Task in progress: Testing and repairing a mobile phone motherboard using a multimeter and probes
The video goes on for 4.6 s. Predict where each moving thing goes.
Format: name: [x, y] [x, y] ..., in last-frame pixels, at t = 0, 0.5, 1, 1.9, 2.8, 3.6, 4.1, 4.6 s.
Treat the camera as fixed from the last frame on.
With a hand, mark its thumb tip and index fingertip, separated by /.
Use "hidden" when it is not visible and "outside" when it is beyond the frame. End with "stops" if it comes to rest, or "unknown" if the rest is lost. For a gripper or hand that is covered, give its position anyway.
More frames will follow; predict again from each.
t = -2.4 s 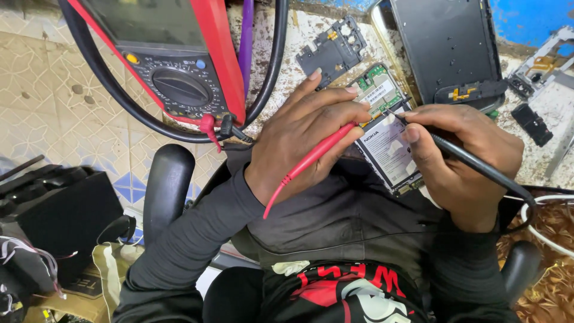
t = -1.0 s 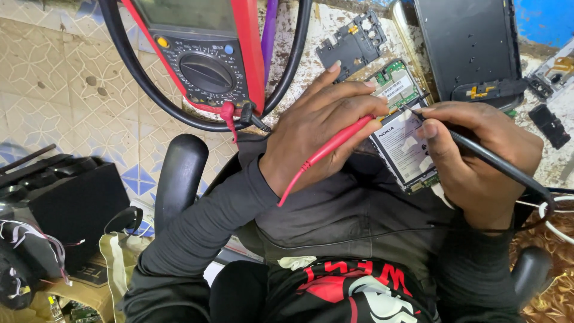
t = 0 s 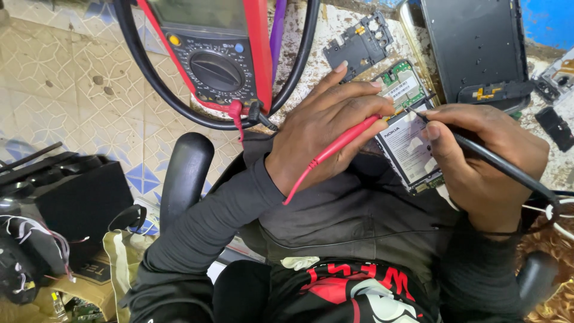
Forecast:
red multimeter probe: [347, 138] [348, 137] [348, 130] [365, 129] [361, 130] stops
left hand: [382, 122]/[389, 108] [383, 122]/[389, 109] [383, 120]/[388, 105] [402, 115]/[400, 105] [398, 115]/[397, 110] stops

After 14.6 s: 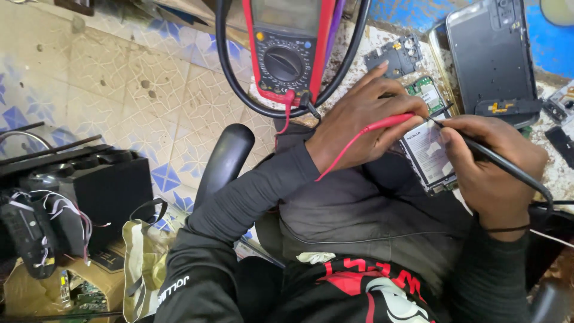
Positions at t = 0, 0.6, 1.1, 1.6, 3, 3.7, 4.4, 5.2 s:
black multimeter probe: [482, 151] [483, 148] [483, 149] [483, 149] [459, 115] [468, 116] [475, 123] [482, 141]
right hand: [445, 125]/[448, 123] [446, 124]/[447, 122] [446, 125]/[447, 123] [447, 125]/[447, 122] [444, 114]/[440, 110] [446, 110]/[443, 105] [449, 111]/[448, 108] [451, 126]/[453, 124]

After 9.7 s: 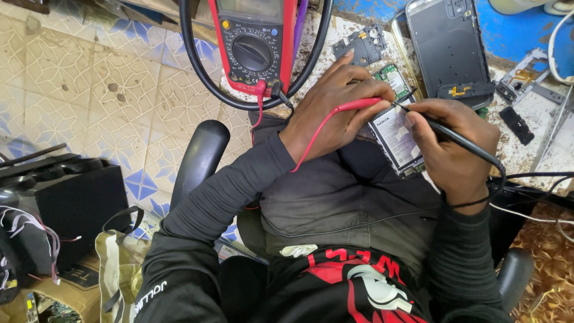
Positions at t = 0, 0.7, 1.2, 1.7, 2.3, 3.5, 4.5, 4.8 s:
red multimeter probe: [361, 104] [360, 105] [362, 106] [356, 117] [358, 124] [362, 123] [362, 128] [358, 122]
black multimeter probe: [443, 130] [443, 131] [444, 131] [460, 129] [424, 124] [427, 127] [425, 133] hidden
left hand: [389, 103]/[387, 102] [388, 104]/[387, 103] [389, 105]/[388, 102] [384, 103]/[400, 80] [385, 106]/[393, 91] [386, 105]/[390, 94] [388, 106]/[395, 94] [388, 102]/[401, 92]
right hand: [413, 109]/[414, 107] [412, 110]/[413, 108] [413, 111]/[414, 108] [444, 101]/[437, 88] [405, 105]/[405, 97] [414, 107]/[396, 101] [412, 110]/[400, 104] [415, 104]/[416, 102]

